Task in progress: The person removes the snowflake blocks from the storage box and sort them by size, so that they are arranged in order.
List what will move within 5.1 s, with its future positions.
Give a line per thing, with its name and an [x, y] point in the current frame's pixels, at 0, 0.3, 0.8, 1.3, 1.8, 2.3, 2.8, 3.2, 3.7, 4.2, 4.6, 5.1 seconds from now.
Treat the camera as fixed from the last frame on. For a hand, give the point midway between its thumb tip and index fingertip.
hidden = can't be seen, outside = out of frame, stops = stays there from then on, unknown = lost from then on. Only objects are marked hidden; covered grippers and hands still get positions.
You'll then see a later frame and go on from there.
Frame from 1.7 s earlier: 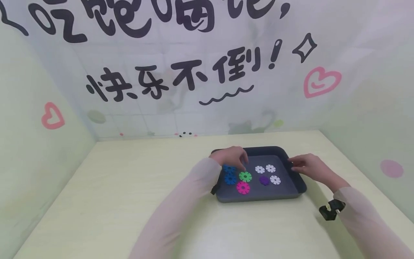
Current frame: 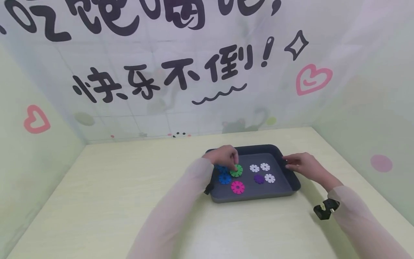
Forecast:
green snowflake block: [236, 170] [221, 165] [197, 179] stops
pink snowflake block: [237, 187] [237, 187] [237, 187] [237, 187] [237, 187] [237, 187] [237, 187] [239, 189] [239, 188] [235, 184] [210, 168] [183, 182]
left hand: [237, 168] [220, 162] [196, 176] [197, 179] [199, 172] [230, 172] [243, 184] [242, 189] [241, 187] [239, 180] [211, 166] [184, 180]

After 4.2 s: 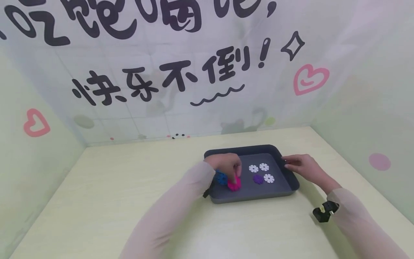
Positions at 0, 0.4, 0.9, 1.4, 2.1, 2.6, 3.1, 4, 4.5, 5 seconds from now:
pink snowflake block: [234, 184] [208, 169] [182, 183] stops
blue snowflake block: [223, 180] [223, 180] [223, 180] [223, 180] [223, 180] [223, 180] [223, 180] [225, 179] [220, 172] [179, 177]
left hand: [237, 181] [210, 166] [183, 181] [184, 181] [189, 176] [221, 168] [230, 175] [227, 180] [221, 171] [183, 176]

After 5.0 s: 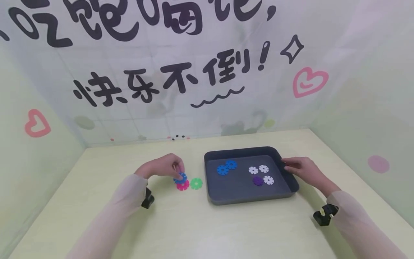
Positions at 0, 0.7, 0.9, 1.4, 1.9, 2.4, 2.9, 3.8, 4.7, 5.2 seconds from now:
blue snowflake block: [180, 178] [169, 187] stops
left hand: [183, 177] [172, 185] [171, 184] [174, 180] [211, 161] [233, 157] [231, 160] [226, 169] [225, 174] [225, 172]

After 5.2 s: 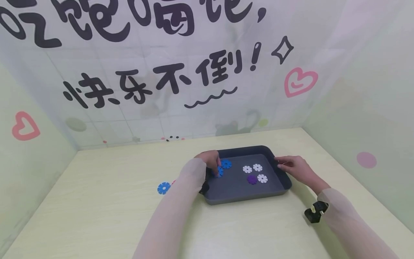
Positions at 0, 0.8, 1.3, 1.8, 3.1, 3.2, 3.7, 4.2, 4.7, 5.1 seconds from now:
blue snowflake block: [219, 172] [193, 164] [148, 183] [146, 190] stops
left hand: [219, 172] [194, 163] [149, 180] [148, 189] [220, 157] [226, 157] [231, 161] [230, 165] stops

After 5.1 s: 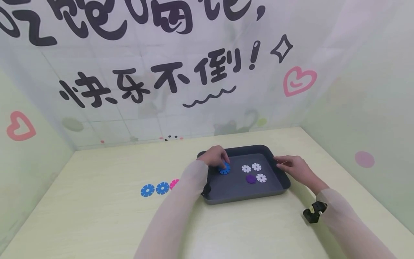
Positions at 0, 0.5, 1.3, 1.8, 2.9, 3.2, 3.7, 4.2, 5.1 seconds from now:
blue snowflake block: [224, 168] [219, 161] [142, 174] [129, 192] stops
left hand: [228, 166] [222, 158] [144, 171] [130, 189] [150, 178] [188, 169] [231, 167] [246, 164] [248, 169]

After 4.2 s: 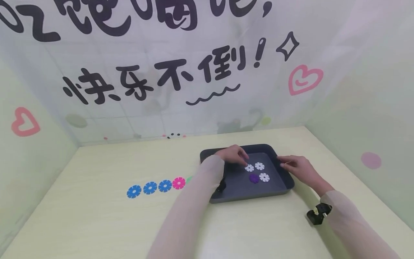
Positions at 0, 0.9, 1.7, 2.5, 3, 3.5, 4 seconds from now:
white snowflake block: [249, 168] [249, 167] [231, 161] [193, 159] [144, 177] [117, 193] [118, 193]
left hand: [249, 164] [251, 169] [232, 160] [194, 159] [144, 177] [117, 192] [119, 193]

